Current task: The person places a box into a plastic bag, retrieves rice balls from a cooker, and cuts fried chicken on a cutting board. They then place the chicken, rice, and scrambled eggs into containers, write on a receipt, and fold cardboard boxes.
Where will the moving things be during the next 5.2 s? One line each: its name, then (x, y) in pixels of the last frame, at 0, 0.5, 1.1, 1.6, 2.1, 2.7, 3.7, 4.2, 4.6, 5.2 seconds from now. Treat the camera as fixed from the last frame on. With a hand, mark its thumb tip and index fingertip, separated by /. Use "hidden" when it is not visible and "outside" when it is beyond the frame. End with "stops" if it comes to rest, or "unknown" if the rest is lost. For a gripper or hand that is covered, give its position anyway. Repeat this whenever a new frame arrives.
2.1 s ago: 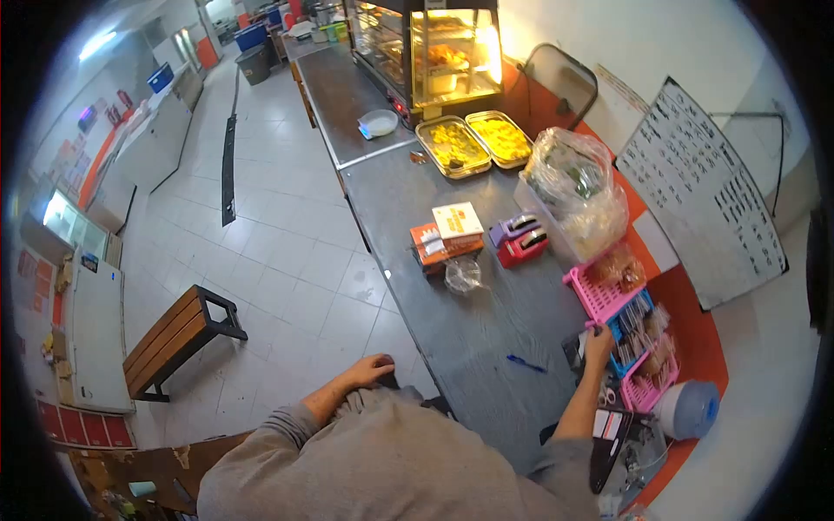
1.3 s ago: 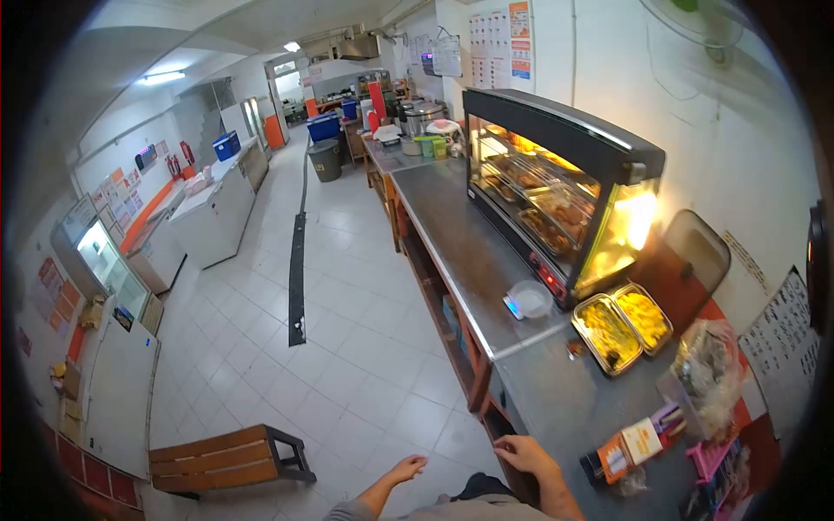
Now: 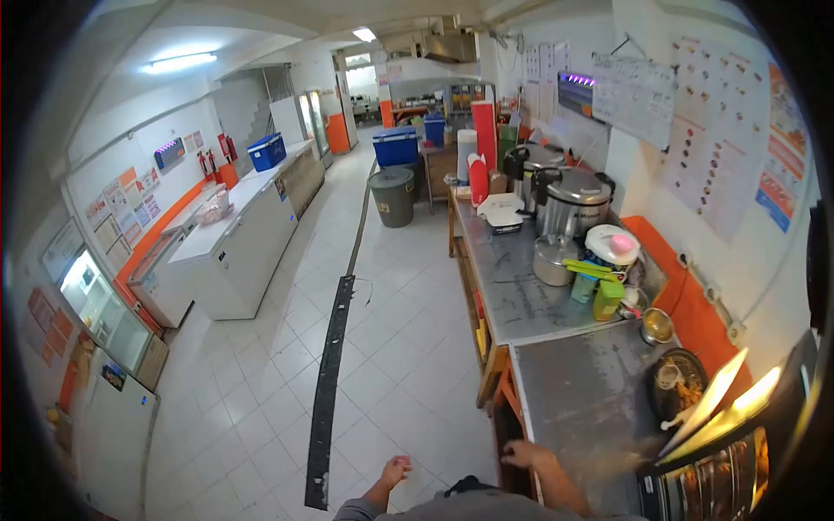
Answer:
orange and navy takeaway box: hidden hidden hidden hidden hidden hidden (533, 115) (515, 134) (492, 191) (502, 249)
orange and navy takeaway box: hidden hidden hidden hidden hidden hidden (537, 116) (523, 143) (509, 248) (517, 287)
left hand: (405, 460)/(408, 462) (364, 336)/(361, 339) (514, 135)/(515, 135) (534, 147)/(535, 146) unknown
right hand: (503, 460)/(505, 450) (454, 277)/(457, 275) (489, 225)/(493, 227) (481, 247)/(485, 250) unknown

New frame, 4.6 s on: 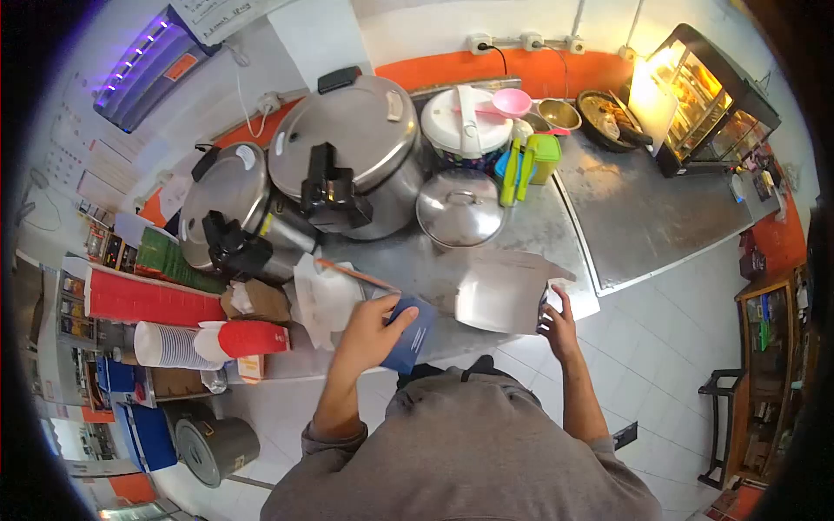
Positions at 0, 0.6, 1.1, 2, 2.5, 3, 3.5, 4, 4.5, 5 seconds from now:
orange and navy takeaway box: (395, 323) (434, 305) (433, 302) (433, 302) (433, 302) (433, 302) (433, 302) (433, 302) (437, 293) (571, 248)
orange and navy takeaway box: (506, 292) (513, 283) (513, 284) (513, 284) (513, 284) (513, 284) (513, 284) (513, 284) (519, 269) (629, 233)
large steel rice cooker lid: (343, 134) (343, 134) (336, 134) hidden hidden (327, 46) (335, 51) (344, 132) stops
paper-wrapped rice ball: hidden hidden hidden hidden hidden (327, 155) (333, 154) (494, 283) (684, 192) (684, 192)
left hand: (414, 313)/(410, 309) (485, 299)/(470, 289) (311, 174)/(274, 144) unknown
right hand: (542, 309)/(549, 286) (550, 275)/(553, 267) (529, 240)/(535, 231) unknown

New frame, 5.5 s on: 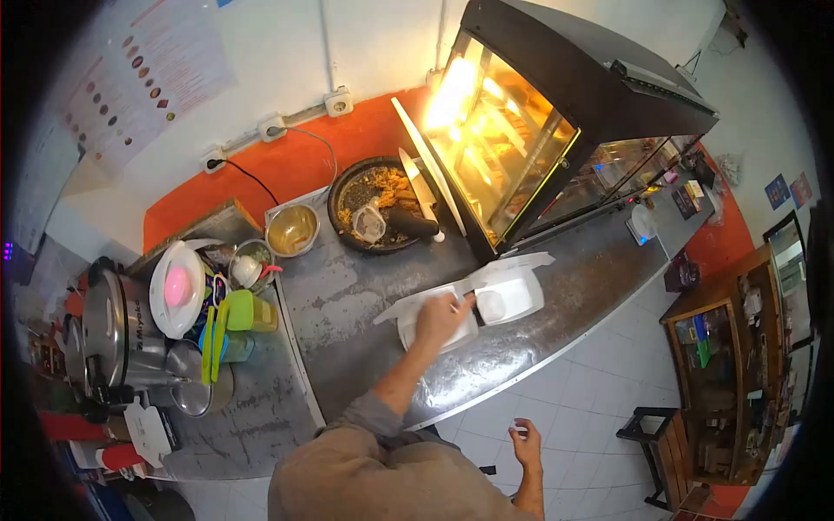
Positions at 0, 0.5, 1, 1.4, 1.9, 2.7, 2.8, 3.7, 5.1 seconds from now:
orange and navy takeaway box: (430, 319) (449, 310) stops
orange and navy takeaway box: (508, 292) (508, 292) (508, 292) (508, 292) (508, 292) (508, 292) (508, 292) (535, 271) (616, 241)
white plastic cutting board: (429, 164) (429, 164) (429, 164) (429, 164) (429, 164) (429, 164) (429, 164) (429, 164) (478, 215)
left hand: (463, 297)/(452, 305) (384, 229)/(378, 226) (527, 341)/(521, 335) (575, 338)/(568, 333) (563, 340)/(556, 337) (453, 291)/(447, 287) (459, 292)/(447, 282) (419, 336)/(403, 335) (493, 217)/(486, 233)
right hand: (511, 429)/(516, 421) (492, 337)/(485, 327) (542, 299)/(514, 296) (577, 287)/(544, 292) (568, 280)/(533, 274) (532, 290)/(489, 296) (528, 295)/(487, 308) (526, 285)/(530, 286) (551, 204)/(557, 204)

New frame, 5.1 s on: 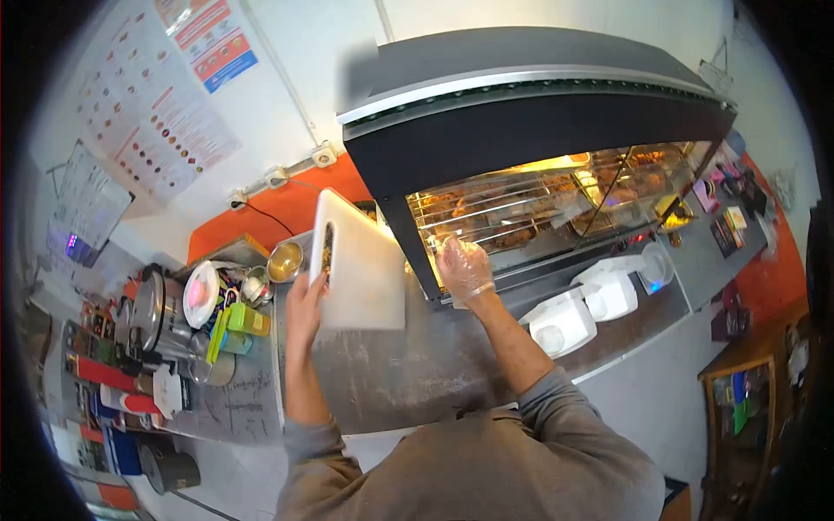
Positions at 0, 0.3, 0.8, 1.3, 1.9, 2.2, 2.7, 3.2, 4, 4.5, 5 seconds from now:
white plastic cutting board: (358, 267) (367, 367) (413, 374) stops
white-handled kitchen knife: (381, 255) (381, 255) (381, 255) (381, 255) (381, 255) (381, 255) (381, 255) (381, 255) (381, 255) (368, 238) (390, 239)
breaded fried chicken cutlet: hidden hidden hidden hidden hidden hidden (392, 367) (403, 386) (411, 380) (399, 385) (399, 385)
breaded fried chicken cutlet: hidden hidden hidden hidden hidden hidden (405, 352) (407, 366) (435, 355) (416, 352) (416, 352)
left hand: (321, 275)/(325, 287) (302, 384)/(310, 390) (372, 403)/(348, 401) (369, 426)/(352, 425) (363, 475)/(354, 477) (363, 448)/(355, 448) (351, 442)/(344, 442) (350, 459)/(343, 461) (359, 457)/(352, 458) (347, 459)/(341, 460) (297, 394)/(291, 389)
right hand: (442, 256)/(449, 255) (434, 264)/(434, 259) (506, 240)/(512, 242) (514, 170)/(511, 156) (528, 110)/(536, 108) (548, 136)/(560, 140) (392, 365)/(391, 359) (403, 382)/(396, 365) (406, 390)/(405, 366) (370, 294)/(369, 284) (388, 276)/(391, 266)

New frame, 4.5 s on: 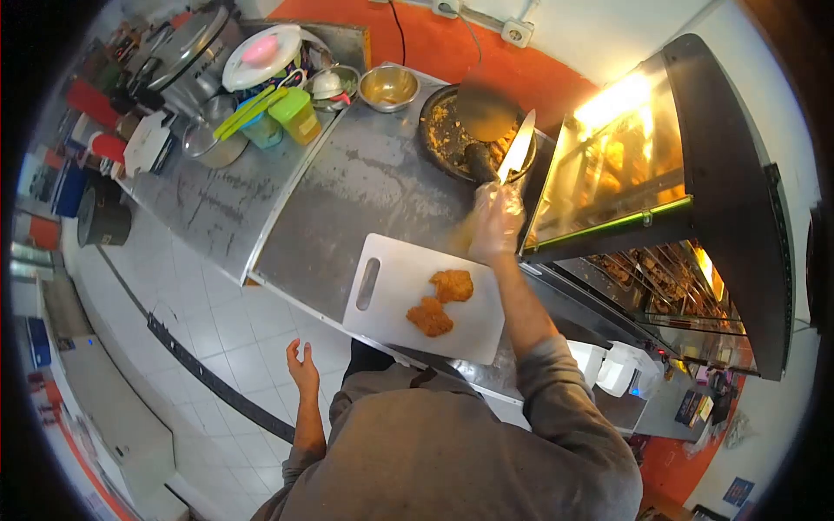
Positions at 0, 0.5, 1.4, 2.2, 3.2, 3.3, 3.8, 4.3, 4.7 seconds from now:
white-handled kitchen knife: (516, 150) (527, 167) (437, 288) (400, 314) (401, 306) (403, 300) (411, 298) (421, 294) (426, 293)
left hand: (308, 343)/(299, 338) (306, 245)/(302, 234) (347, 241)/(347, 236) (430, 281)/(437, 263) (431, 258)/(427, 247) (434, 250)/(430, 240) (441, 248)/(436, 240) (451, 246)/(445, 238) (453, 244)/(447, 237)
right hand: (483, 207)/(486, 196) (509, 205)/(521, 199) (437, 336)/(440, 338) (403, 335)/(401, 350) (407, 330)/(408, 342) (410, 331)/(415, 334) (414, 327)/(418, 330) (425, 325)/(433, 325) (432, 320)/(435, 326)

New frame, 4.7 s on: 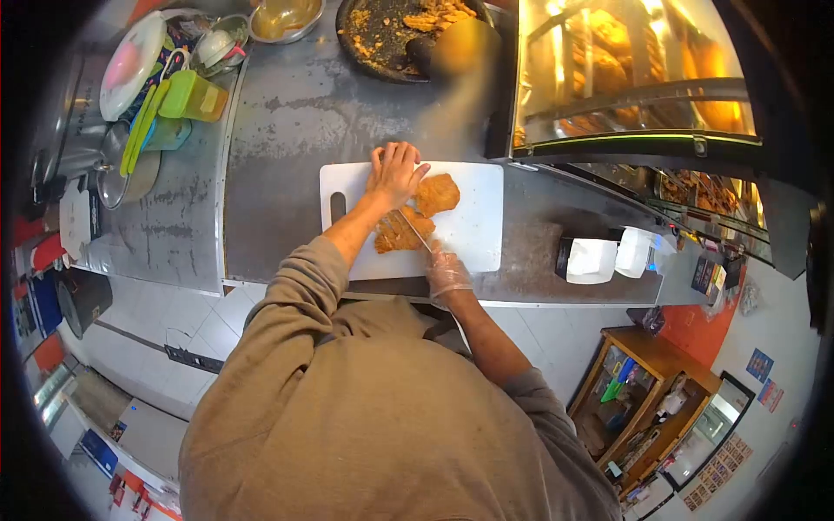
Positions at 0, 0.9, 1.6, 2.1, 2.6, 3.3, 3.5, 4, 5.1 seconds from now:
white-handled kitchen knife: (413, 228) (481, 196) (487, 206) (487, 206) (487, 206) (477, 192) (404, 218) (408, 220) (439, 206)
breaded fried chicken cutlet: (404, 231) (404, 231) (383, 231) (576, 252) (598, 258) stops
left hand: (426, 165)/(416, 158) (307, 196)/(296, 189) (279, 236)/(275, 230) (290, 251)/(290, 246) (301, 269)/(301, 266) (289, 242)/(291, 238) (390, 180)/(387, 169) (446, 174)/(439, 164) (478, 163)/(468, 161)
right hand: (429, 257)/(434, 258) (469, 238)/(491, 222) (370, 249)/(384, 222) (569, 251)/(574, 242) (530, 217)/(539, 208) (498, 232)/(500, 223) (431, 254)/(433, 252) (425, 248)/(428, 253) (454, 238)/(456, 239)

